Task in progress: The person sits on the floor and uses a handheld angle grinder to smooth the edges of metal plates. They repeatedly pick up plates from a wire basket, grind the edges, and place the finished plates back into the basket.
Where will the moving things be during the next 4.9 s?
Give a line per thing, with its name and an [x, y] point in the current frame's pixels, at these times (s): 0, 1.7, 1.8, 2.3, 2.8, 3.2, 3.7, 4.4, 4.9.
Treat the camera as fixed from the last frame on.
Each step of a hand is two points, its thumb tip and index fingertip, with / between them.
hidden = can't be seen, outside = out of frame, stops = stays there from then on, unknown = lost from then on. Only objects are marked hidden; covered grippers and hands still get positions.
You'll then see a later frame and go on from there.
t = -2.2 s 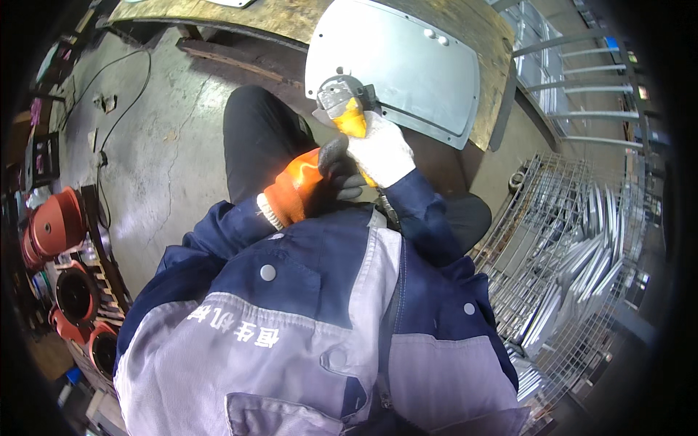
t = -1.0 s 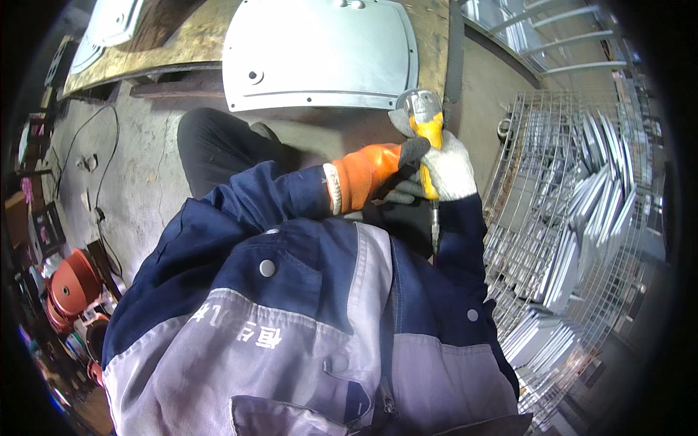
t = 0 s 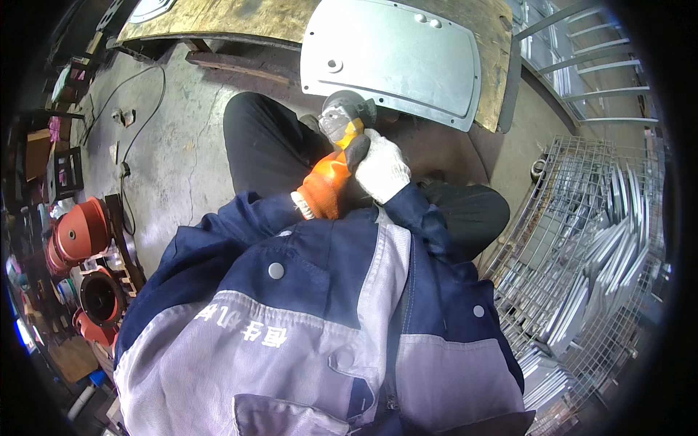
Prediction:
yellow angle grinder: [349, 131] [326, 119] [324, 119] [412, 145] [478, 173] [462, 160] [473, 168] [444, 153] [494, 202]
left hand: [359, 142]/[372, 146] [355, 175]/[349, 131] [352, 173]/[347, 130] [421, 183]/[429, 159] [492, 183]/[486, 193] [477, 190]/[474, 183] [487, 184]/[485, 192] [462, 167]/[462, 176] [410, 130]/[415, 118]
right hand: [356, 150]/[362, 134] [327, 134]/[334, 134] [322, 135]/[330, 134] [415, 160]/[418, 154] [479, 175]/[474, 179] [461, 170]/[461, 168] [468, 175]/[470, 177] [448, 162]/[448, 160] [487, 205]/[485, 197]

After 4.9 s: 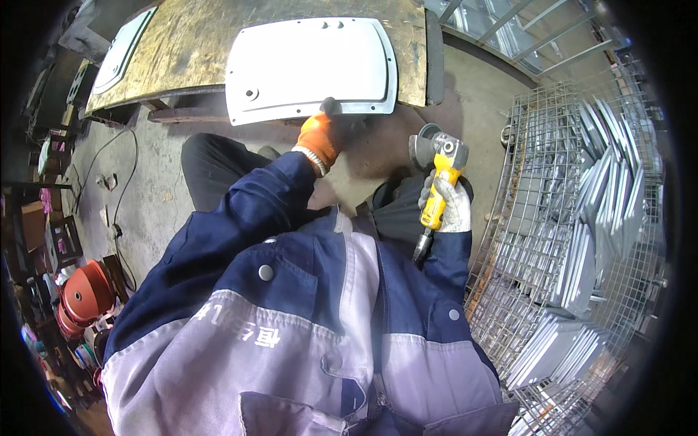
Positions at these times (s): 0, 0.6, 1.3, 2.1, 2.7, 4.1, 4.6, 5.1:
yellow angle grinder: [444, 174] [414, 193] [302, 134] [374, 119] [306, 152] [450, 162] [448, 157] [454, 167]
gray metal plate with holes: [312, 68] [306, 76] [298, 66] [298, 66] [298, 66] [257, 63] [219, 72] [137, 75]
left hand: [349, 133]/[351, 120] [240, 100]/[251, 96] [301, 175]/[314, 167] [368, 171]/[370, 166] [310, 203]/[315, 190] [198, 108]/[218, 101] [168, 113]/[187, 106] [181, 73]/[195, 72]
right hand: [435, 179]/[433, 173] [403, 204]/[406, 194] [295, 153]/[312, 142] [363, 138]/[370, 126] [295, 173]/[315, 156] [459, 176]/[439, 159] [461, 163]/[440, 147] [466, 164]/[442, 148]

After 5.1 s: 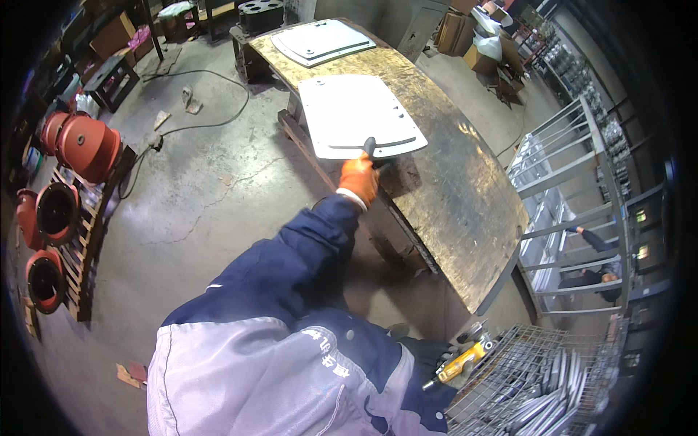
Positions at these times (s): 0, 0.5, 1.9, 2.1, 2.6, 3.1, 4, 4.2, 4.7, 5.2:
yellow angle grinder: [464, 361] [457, 386] [419, 376] [429, 386] [417, 412] [419, 408] [411, 403] [411, 403] [412, 407] [413, 410]
gray metal plate with holes: [357, 113] [367, 130] [385, 108] stops
left hand: [369, 143]/[373, 153] [410, 177]/[415, 183] [499, 383]/[492, 381] [502, 434]/[493, 432] outside outside outside outside outside outside
right hand: [472, 363]/[465, 346] [472, 383]/[469, 364] [418, 378]/[416, 367] [423, 389]/[422, 379] [415, 413]/[415, 403] [410, 408]/[411, 401] [407, 402]/[407, 394] [407, 401]/[406, 394] unknown

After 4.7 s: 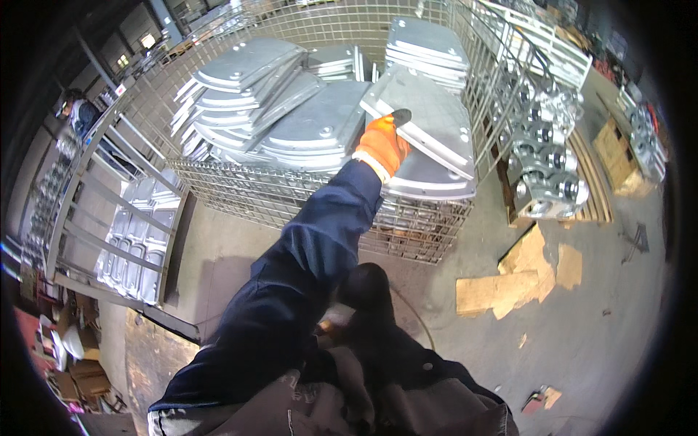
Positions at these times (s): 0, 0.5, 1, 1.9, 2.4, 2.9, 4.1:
yellow angle grinder: [312, 311] [311, 315] [280, 329] [221, 400] [211, 434] [212, 424] [225, 425]
gray metal plate with holes: [423, 118] [298, 120] [176, 367] [186, 402] stops
left hand: [403, 122]/[405, 118] [264, 176]/[251, 155] [200, 411]/[186, 402] [241, 423]/[245, 408] outside/[210, 428] [223, 430]/[210, 418] [224, 426]/[226, 411]

